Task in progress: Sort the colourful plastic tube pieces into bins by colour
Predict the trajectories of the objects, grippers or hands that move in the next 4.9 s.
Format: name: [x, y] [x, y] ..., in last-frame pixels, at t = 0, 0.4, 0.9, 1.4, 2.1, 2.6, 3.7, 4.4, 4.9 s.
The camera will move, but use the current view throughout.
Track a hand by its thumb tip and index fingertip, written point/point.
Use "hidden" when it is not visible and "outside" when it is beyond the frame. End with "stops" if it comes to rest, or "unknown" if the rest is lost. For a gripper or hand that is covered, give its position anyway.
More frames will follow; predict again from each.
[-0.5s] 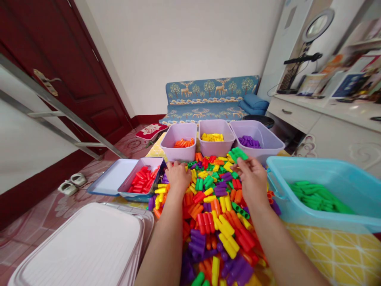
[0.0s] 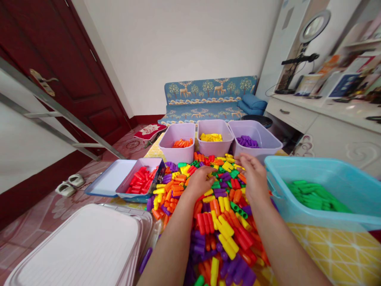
red tube piece: hidden [201, 158] [204, 163] [203, 170] [199, 165] [147, 164] hidden hidden hidden
red tube piece: hidden hidden hidden hidden [222, 170] [229, 170] [145, 161] hidden hidden
green tube piece: hidden [215, 187] [215, 187] [215, 187] [215, 187] [215, 187] [215, 187] [218, 191] [226, 161]
left hand: [214, 178]/[219, 170] [206, 176]/[208, 164] [205, 177]/[202, 158] [207, 175]/[207, 163] [204, 165]/[204, 159] [144, 165]/[138, 162] [151, 159]/[150, 156] [201, 187]/[206, 180] [201, 162]/[202, 162]
right hand: [243, 157]/[241, 155] [222, 173]/[219, 159] [208, 170]/[203, 161] [215, 178]/[204, 170] [221, 173]/[221, 163] [233, 165]/[233, 165] [226, 167]/[225, 163] [218, 196]/[212, 184] [221, 164]/[222, 163]

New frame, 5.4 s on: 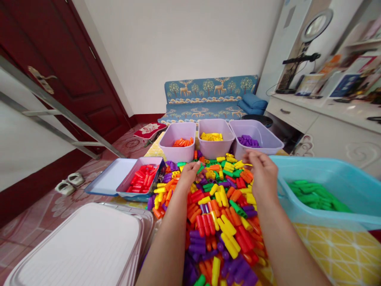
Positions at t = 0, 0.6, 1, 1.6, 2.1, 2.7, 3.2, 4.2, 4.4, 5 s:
bunch of green tube pieces: hidden [218, 172] [216, 175] [219, 172] [222, 167] [211, 174] [216, 164] [287, 180] stops
right hand: [253, 156]/[248, 153] [222, 181]/[219, 167] [219, 182]/[213, 165] [218, 175]/[216, 164] [223, 164]/[222, 167] [208, 180]/[207, 176] [217, 169]/[216, 164] [218, 178]/[220, 163] [216, 183]/[214, 167] [217, 169]/[219, 163]

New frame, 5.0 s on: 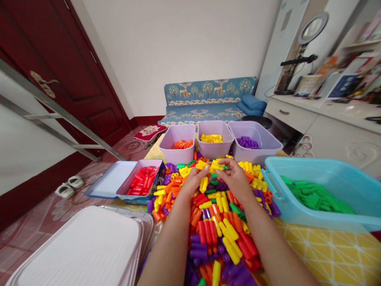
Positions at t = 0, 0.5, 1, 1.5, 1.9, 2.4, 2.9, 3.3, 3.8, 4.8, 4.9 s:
yellow tube piece: [217, 165] [221, 158] hidden hidden hidden hidden hidden hidden hidden hidden hidden
yellow tube piece: [201, 165] [192, 162] [201, 164] [200, 164] [201, 164] hidden hidden hidden hidden hidden hidden
yellow tube piece: hidden [201, 166] [212, 170] [216, 176] [212, 150] hidden hidden hidden hidden hidden hidden
green tube piece: hidden hidden hidden hidden hidden hidden [217, 168] [213, 170] [208, 172] [217, 173] [228, 163]
left hand: [210, 166]/[212, 164] [195, 158]/[205, 168] [205, 164]/[211, 176] [204, 165]/[208, 171] [206, 165]/[210, 175] [202, 172]/[207, 165] [201, 175]/[208, 171] [202, 177]/[208, 170] [208, 176]/[209, 162] [212, 169]/[212, 158] [209, 166]/[212, 160]
right hand: [216, 171]/[219, 164] [222, 162]/[220, 155] [210, 174]/[210, 171] [217, 181]/[215, 179] [226, 168]/[225, 156] [227, 171]/[226, 162] [220, 171]/[219, 166] [216, 176]/[212, 167] [216, 180]/[205, 167] [215, 175]/[214, 169] [226, 166]/[227, 161]

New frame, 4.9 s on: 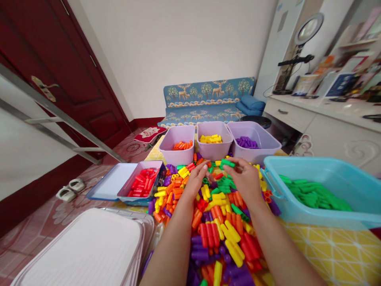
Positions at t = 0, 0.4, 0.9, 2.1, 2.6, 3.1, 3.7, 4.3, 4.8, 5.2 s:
bunch of purple tube pieces: hidden hidden hidden hidden [216, 181] [212, 170] [200, 171] [204, 172] [213, 168] [217, 174]
left hand: [209, 167]/[211, 160] [207, 172]/[208, 161] [205, 176]/[208, 163] [203, 174]/[202, 176] [214, 185]/[219, 171] [214, 172]/[213, 164] [207, 171]/[208, 166] [207, 180]/[211, 163] [214, 171]/[211, 165] [210, 167]/[214, 171]
right hand: [226, 166]/[227, 161] [297, 161]/[280, 154] [223, 190]/[217, 179] [223, 179]/[223, 175] [221, 187]/[215, 172] [215, 178]/[212, 166] [229, 173]/[227, 168] [225, 190]/[216, 183] [216, 174]/[218, 167] [216, 180]/[214, 173]

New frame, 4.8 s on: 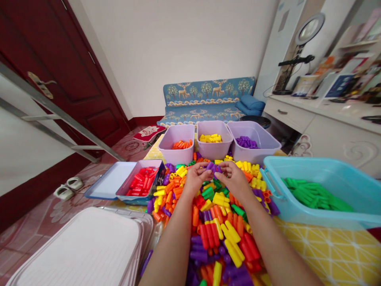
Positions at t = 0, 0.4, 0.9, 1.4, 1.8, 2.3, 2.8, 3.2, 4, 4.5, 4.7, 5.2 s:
bunch of purple tube pieces: [213, 168] [217, 173] [255, 133] hidden hidden hidden hidden hidden hidden hidden hidden hidden
yellow tube piece: hidden hidden [222, 199] [222, 199] [222, 199] [223, 194] [221, 169] [217, 169] [228, 189] [217, 138] hidden hidden
left hand: [214, 171]/[211, 165] [210, 167]/[213, 170] [202, 162]/[207, 165] [202, 164]/[207, 167] [201, 164]/[205, 166] [202, 164]/[206, 166] [207, 167]/[209, 165] [215, 173]/[214, 166] [214, 176]/[214, 168] [211, 180]/[214, 177] [208, 178]/[209, 172] [209, 184]/[213, 168]
right hand: [216, 174]/[218, 166] [216, 180]/[214, 172] [246, 152]/[244, 147] [215, 214]/[203, 194] [221, 183]/[219, 172] [223, 201]/[217, 187] [224, 173]/[224, 165] [221, 174]/[220, 167] [227, 184]/[222, 184] [234, 161]/[237, 146] [225, 171]/[224, 160] [226, 185]/[219, 172]

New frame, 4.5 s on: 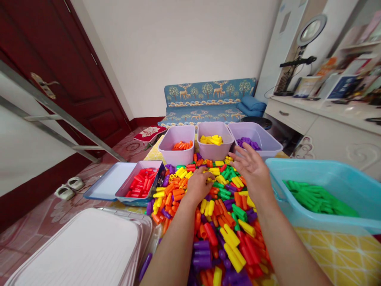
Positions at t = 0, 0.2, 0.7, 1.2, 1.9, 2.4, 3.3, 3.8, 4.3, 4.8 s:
bunch of yellow tube pieces: hidden [208, 176] [214, 178] [212, 173] [219, 135] hidden hidden hidden hidden hidden
bunch of green tube pieces: hidden hidden hidden hidden [220, 193] [221, 190] [217, 173] [213, 170] [259, 155] [307, 179]
left hand: [211, 182]/[214, 178] [208, 180]/[209, 174] [209, 185]/[213, 169] [215, 177]/[213, 160] [210, 170]/[213, 176] [211, 172]/[213, 176] [214, 173]/[212, 165] [212, 170]/[207, 167] [207, 167]/[209, 165] [209, 172]/[212, 174]
right hand: [234, 163]/[237, 147] [225, 173]/[224, 162] [226, 187]/[220, 173] [215, 181]/[211, 172] [233, 164]/[238, 144] [225, 194]/[216, 181] [223, 175]/[220, 166] [214, 175]/[215, 168] [258, 158]/[260, 161] [346, 182]/[319, 165]

